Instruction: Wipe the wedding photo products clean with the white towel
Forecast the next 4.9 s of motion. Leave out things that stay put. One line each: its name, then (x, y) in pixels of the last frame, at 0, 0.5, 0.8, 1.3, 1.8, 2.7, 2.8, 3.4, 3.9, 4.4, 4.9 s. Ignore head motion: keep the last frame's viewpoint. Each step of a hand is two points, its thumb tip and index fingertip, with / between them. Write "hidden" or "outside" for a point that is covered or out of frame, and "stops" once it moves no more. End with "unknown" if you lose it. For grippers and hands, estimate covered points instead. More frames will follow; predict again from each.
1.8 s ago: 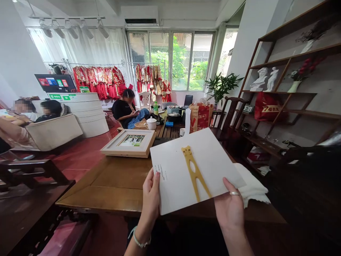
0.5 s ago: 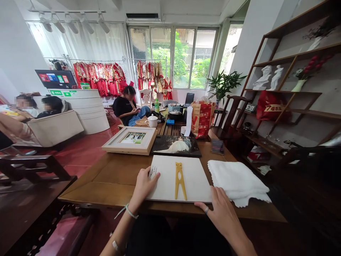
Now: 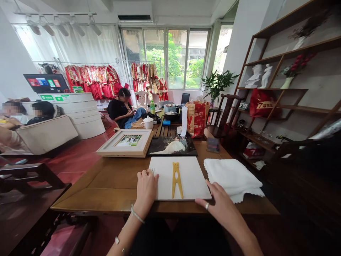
folded white towel: (232, 178) (235, 179) (217, 168) (152, 157) (161, 167) (160, 162) (159, 162) (166, 167) (177, 179) (159, 170) (150, 194)
left hand: (156, 174)/(155, 175) (169, 176)/(166, 167) (196, 190)/(178, 165) (152, 171)/(147, 164) (159, 182)/(164, 170) (164, 175)/(170, 159) (164, 174)/(171, 161) (173, 178)/(176, 164) (184, 199)/(189, 176) (168, 186)/(171, 168) (158, 220)/(165, 189)
right hand: (199, 194)/(204, 181) (249, 180)/(251, 183) (236, 167)/(236, 160) (197, 171)/(197, 164) (191, 169)/(188, 162) (191, 171)/(188, 163) (192, 171)/(188, 163) (190, 171)/(187, 164) (198, 170)/(192, 163) (197, 172)/(191, 165) (191, 174)/(185, 167)

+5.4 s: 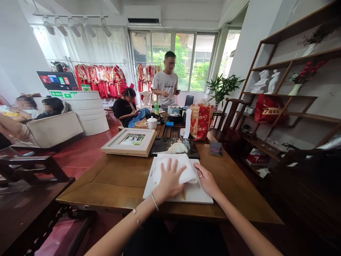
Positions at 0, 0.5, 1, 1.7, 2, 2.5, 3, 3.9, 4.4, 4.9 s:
folded white towel: (175, 171) (177, 167) (179, 195) (162, 183) (148, 169) (148, 190) (151, 175) (155, 171) (157, 177) (155, 173)
left hand: (183, 184)/(185, 167) (188, 182)/(188, 165) (195, 225)/(193, 190) (173, 198)/(176, 179) (156, 179)/(160, 163) (153, 216)/(165, 184) (159, 194)/(165, 171) (161, 187)/(169, 170) (161, 194)/(170, 175) (159, 189)/(167, 171)
right hand: (198, 171)/(192, 165) (193, 172)/(192, 164) (194, 168)/(190, 164) (188, 172)/(187, 165) (190, 170)/(186, 165) (189, 174)/(187, 165) (191, 175)/(190, 164) (190, 173)/(189, 162) (190, 172)/(189, 163) (186, 173)/(186, 164)

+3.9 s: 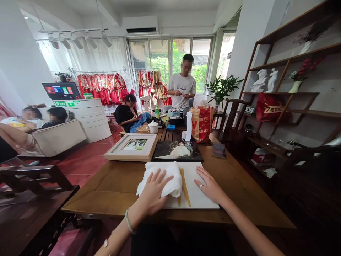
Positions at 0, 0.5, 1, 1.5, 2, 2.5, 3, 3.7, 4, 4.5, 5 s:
folded white towel: (160, 179) (163, 186) (160, 181) (172, 176) (173, 176) (174, 170) (182, 165) (188, 190) (186, 187) (185, 200) (179, 172)
left hand: (167, 196)/(174, 177) (168, 203)/(175, 182) (164, 198)/(172, 179) (176, 188)/(182, 173) (179, 189)/(182, 174) (180, 180)/(183, 167) (190, 175)/(192, 164) (202, 213)/(201, 187) (197, 207)/(197, 184) (200, 227)/(199, 195) (184, 185)/(187, 170)
right hand: (195, 180)/(194, 169) (195, 179)/(194, 169) (191, 179)/(191, 170) (194, 173)/(194, 165) (197, 174)/(196, 166) (199, 175)/(197, 166) (201, 173)/(196, 166) (200, 173)/(196, 166) (199, 174)/(193, 167) stops

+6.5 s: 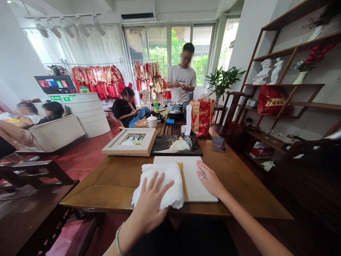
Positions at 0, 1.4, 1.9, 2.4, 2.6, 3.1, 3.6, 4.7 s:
folded white towel: (159, 185) (173, 160) (178, 198) (178, 182) (180, 200) (175, 168) (176, 195) (157, 187)
left hand: (168, 207)/(173, 183) (183, 167)/(181, 163) (193, 227)/(191, 194) (192, 200)/(189, 179) (196, 228)/(193, 194) (183, 182)/(184, 167) (186, 217)/(189, 193) (162, 206)/(170, 184)
right hand: (197, 171)/(194, 163) (196, 170)/(192, 163) (191, 170)/(186, 165) (192, 170)/(188, 165) (192, 170)/(187, 165) (194, 178)/(187, 166) (192, 172)/(186, 166) (193, 172)/(189, 166)

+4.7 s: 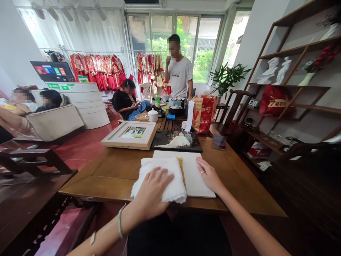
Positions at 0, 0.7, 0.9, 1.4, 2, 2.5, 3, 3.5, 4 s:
folded white towel: (160, 180) (160, 181) (157, 175) (161, 157) (167, 166) (176, 168) (175, 174) (180, 157) (187, 185)
left hand: (166, 200)/(175, 177) (169, 203)/(177, 180) (166, 194)/(174, 175) (170, 166)/(172, 156) (177, 175)/(179, 161) (189, 181)/(188, 162) (188, 194)/(191, 169) (193, 173)/(193, 156) (202, 217)/(204, 184)
right hand: (198, 166)/(194, 160) (200, 166)/(195, 158) (198, 166)/(193, 159) (198, 165)/(194, 158) (207, 165)/(201, 157) (207, 165)/(201, 157) (205, 166)/(199, 159) (202, 168)/(195, 157) (202, 165)/(195, 158)

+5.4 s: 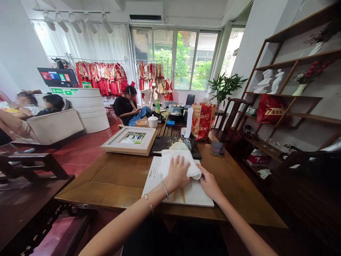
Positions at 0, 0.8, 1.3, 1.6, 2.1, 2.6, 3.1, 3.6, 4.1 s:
folded white towel: (179, 164) (177, 164) (160, 169) (159, 186) (163, 162) (158, 184) (162, 162) (162, 178) (167, 165)
left hand: (189, 178)/(190, 163) (187, 179)/(189, 165) (161, 185)/(171, 168) (158, 211)/(175, 183) (168, 172)/(175, 159) (166, 205)/(176, 181) (168, 171)/(174, 159) (166, 198)/(177, 176) (176, 177)/(179, 161)
right hand: (201, 177)/(193, 165) (198, 173)/(193, 166) stops

